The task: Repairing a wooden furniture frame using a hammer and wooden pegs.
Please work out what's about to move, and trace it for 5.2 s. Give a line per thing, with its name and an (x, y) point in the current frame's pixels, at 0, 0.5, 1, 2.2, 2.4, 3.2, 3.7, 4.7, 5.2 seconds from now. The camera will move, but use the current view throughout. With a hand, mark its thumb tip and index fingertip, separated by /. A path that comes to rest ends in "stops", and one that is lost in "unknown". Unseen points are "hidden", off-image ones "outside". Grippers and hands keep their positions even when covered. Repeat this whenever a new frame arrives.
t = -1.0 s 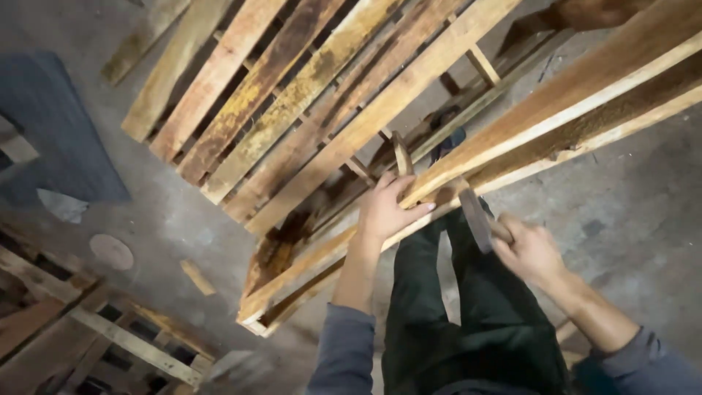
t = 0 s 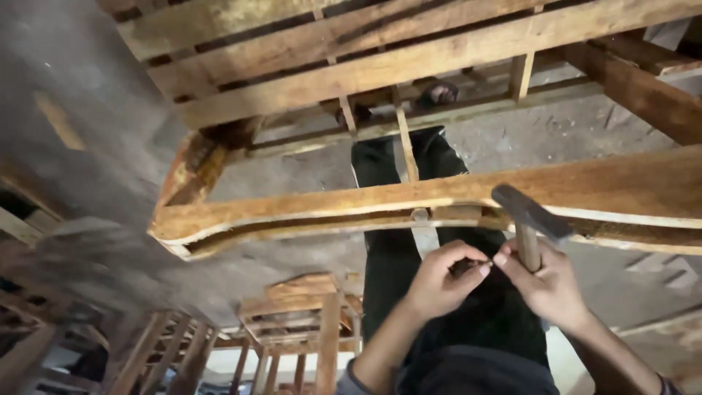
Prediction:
hammer with wooden handle: (526, 233) (544, 176) (519, 171) (549, 170) (539, 176) (503, 196) (505, 194) (508, 190) (506, 169)
thin metal nail: (486, 263) (458, 187) (464, 181) (469, 185) (469, 185) hidden hidden hidden hidden
thin metal nail: hidden hidden hidden hidden hidden hidden hidden (480, 229) (462, 182)
left hand: (488, 268)/(484, 262) (458, 180)/(451, 180) (461, 176)/(456, 172) (403, 139)/(408, 164) (400, 143)/(404, 162) (408, 141)/(408, 151) (409, 145)/(419, 151) (451, 212)/(455, 209) (456, 180)/(457, 180)
right hand: (499, 263)/(502, 258) (535, 225)/(547, 220) (526, 211)/(540, 211) (551, 209)/(559, 225) (592, 232)/(594, 228) (554, 212)/(548, 225) (534, 226)/(548, 234) (504, 250)/(506, 252) (512, 214)/(525, 227)

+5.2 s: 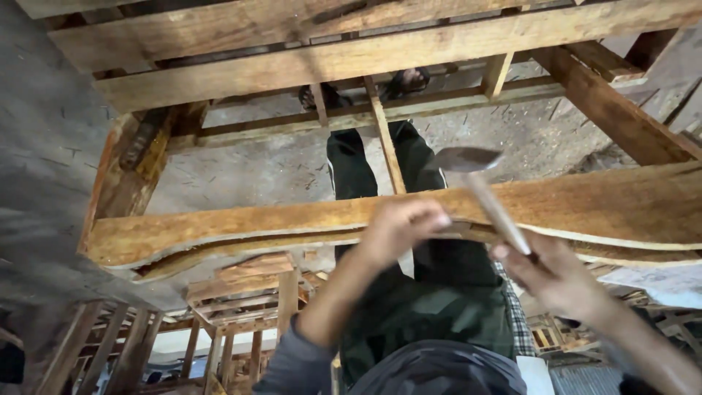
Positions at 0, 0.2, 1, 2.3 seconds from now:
hammer with wooden handle: (490, 204) (499, 202) hidden (522, 196)
thin metal nail: (453, 223) (436, 204) (436, 199) hidden
left hand: (449, 221)/(447, 218) (438, 202)/(434, 198) (366, 172)/(362, 177) (337, 167)/(343, 165)
right hand: (494, 253)/(502, 264) (517, 246)/(510, 241) (520, 244)/(533, 261) (519, 258)/(512, 263)

